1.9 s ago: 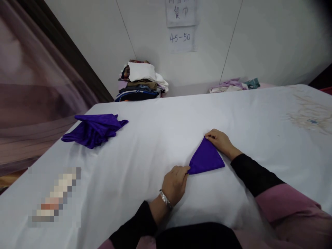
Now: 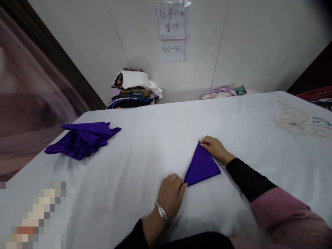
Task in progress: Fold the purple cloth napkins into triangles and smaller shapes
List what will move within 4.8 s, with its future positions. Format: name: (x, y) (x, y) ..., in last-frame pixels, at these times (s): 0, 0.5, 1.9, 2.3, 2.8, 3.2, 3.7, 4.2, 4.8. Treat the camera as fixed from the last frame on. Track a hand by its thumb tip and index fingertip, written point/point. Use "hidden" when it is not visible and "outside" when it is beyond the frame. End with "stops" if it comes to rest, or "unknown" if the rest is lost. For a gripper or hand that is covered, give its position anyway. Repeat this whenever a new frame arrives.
purple cloth napkin folded into a triangle: (201, 167) (201, 167) (177, 144) (176, 167) (173, 166) (170, 168) (172, 168) stops
left hand: (185, 184)/(184, 189) (183, 184)/(184, 190) (157, 163)/(160, 165) (154, 182)/(159, 184) (202, 190)/(198, 167) (202, 190)/(200, 167) (165, 183)/(166, 172) (152, 182)/(155, 182) (151, 182)/(156, 171)
right hand: (202, 144)/(200, 145) (200, 144)/(197, 141) (202, 139)/(193, 132) (202, 174)/(192, 175) (200, 178)/(193, 175) (181, 179)/(174, 160) (178, 175)/(174, 157) (175, 179)/(173, 159) (173, 182)/(172, 161)

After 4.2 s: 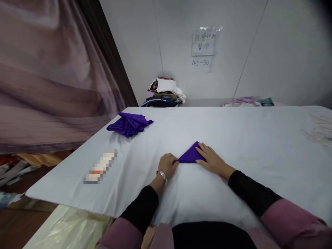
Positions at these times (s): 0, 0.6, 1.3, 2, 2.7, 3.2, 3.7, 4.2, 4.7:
purple cloth napkin folded into a triangle: (195, 154) (196, 155) (198, 153) stops
left hand: (177, 161)/(179, 162) (177, 159)/(181, 153) (203, 160)/(194, 148) (207, 158)/(202, 145) (208, 158)/(202, 145) unknown
right hand: (197, 161)/(195, 147) (195, 163)/(194, 149) (201, 163)/(202, 147) (203, 164)/(203, 147) (225, 169)/(222, 154) (225, 160)/(221, 157) (224, 160)/(220, 161) (226, 161)/(221, 163) (227, 157)/(223, 158)

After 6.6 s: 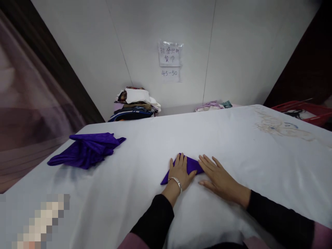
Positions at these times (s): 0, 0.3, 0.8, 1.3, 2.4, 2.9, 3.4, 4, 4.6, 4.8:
left hand: (195, 170)/(187, 156) (192, 172)/(190, 158) (192, 172)/(187, 156) (184, 180)/(175, 162) (193, 172)/(183, 159) unknown
right hand: (200, 183)/(195, 162) (179, 177)/(177, 156) (187, 178)/(184, 159) (187, 181)/(184, 161) (188, 181)/(184, 162) (207, 190)/(199, 170) (220, 188)/(212, 167) (172, 171)/(169, 157) (180, 172)/(177, 157) (180, 172)/(177, 157)

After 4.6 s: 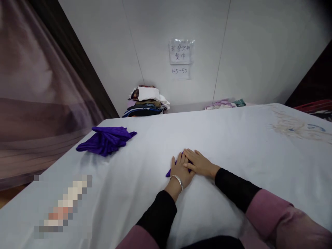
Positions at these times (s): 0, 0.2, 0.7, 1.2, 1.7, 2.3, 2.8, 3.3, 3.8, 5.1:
left hand: (196, 169)/(189, 152) (195, 170)/(186, 154) (183, 184)/(172, 167) (167, 177)/(169, 170) (166, 177)/(168, 176) (174, 163)/(174, 158) (194, 161)/(187, 149) (195, 162)/(189, 151) unknown

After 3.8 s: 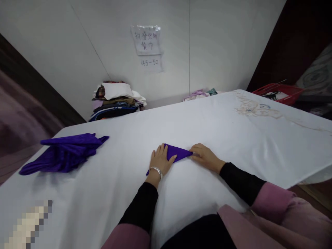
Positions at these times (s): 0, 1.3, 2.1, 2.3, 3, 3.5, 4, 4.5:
right hand: (191, 156)/(188, 153) (192, 152)/(190, 151) (191, 155)/(193, 159) (191, 155)/(193, 158) (192, 156)/(193, 156) (190, 153)/(190, 155) stops

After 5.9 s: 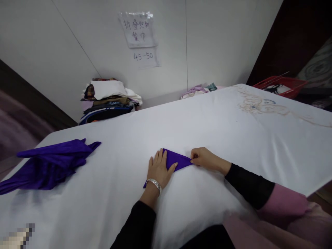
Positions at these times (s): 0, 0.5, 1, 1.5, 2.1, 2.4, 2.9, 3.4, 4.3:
right hand: (193, 161)/(193, 162) (193, 161)/(194, 163) (196, 150)/(194, 151) (174, 187)/(172, 161) (193, 175)/(186, 161) (198, 164)/(192, 159) (195, 159)/(191, 160) (200, 162)/(192, 154) (198, 163)/(188, 159)

